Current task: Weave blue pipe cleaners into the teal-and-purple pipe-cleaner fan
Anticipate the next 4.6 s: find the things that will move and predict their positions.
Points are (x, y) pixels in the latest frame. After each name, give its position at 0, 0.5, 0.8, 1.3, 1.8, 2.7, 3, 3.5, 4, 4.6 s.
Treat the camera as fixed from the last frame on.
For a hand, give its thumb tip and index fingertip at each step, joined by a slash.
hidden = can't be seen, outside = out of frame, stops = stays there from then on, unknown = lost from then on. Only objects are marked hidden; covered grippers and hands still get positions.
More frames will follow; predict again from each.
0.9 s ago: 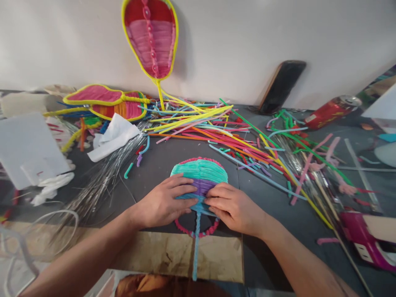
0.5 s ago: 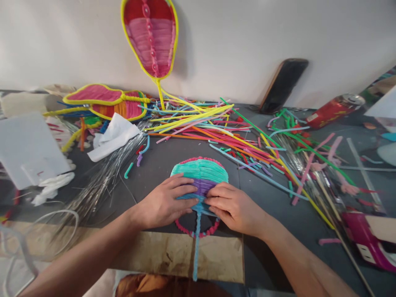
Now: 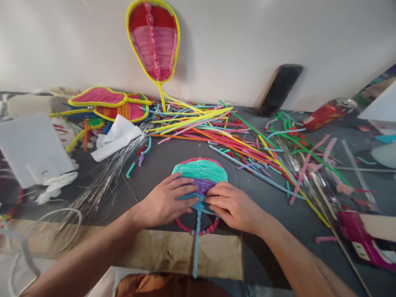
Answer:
long light blue pipe cleaner: (258, 174) (258, 174) (258, 174) (258, 174) (258, 174) (258, 174) (258, 174) (258, 174) (265, 173) (249, 214)
left hand: (190, 208)/(198, 201) (191, 210)/(197, 202) (191, 212)/(197, 203) (192, 203)/(199, 188) (196, 216)/(197, 183) (199, 203)/(198, 173) (205, 194)/(204, 166) (169, 189)/(174, 172) (183, 234)/(192, 226) (172, 177)/(179, 170)
right hand: (211, 206)/(203, 205) (209, 209)/(202, 205) (208, 207)/(202, 204) (205, 205)/(199, 196) (202, 202)/(201, 184) (202, 194)/(202, 172) (204, 191)/(205, 170) (235, 169)/(233, 160) (252, 165)/(244, 158) (237, 207)/(236, 215)

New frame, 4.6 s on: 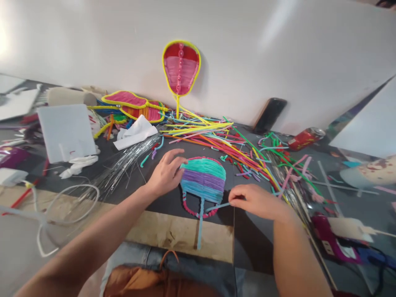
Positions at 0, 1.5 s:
long light blue pipe cleaner: (243, 200) (233, 209)
left hand: (182, 168)/(188, 164) (188, 189)/(194, 191)
right hand: (233, 198)/(232, 205) (208, 205)/(211, 206)

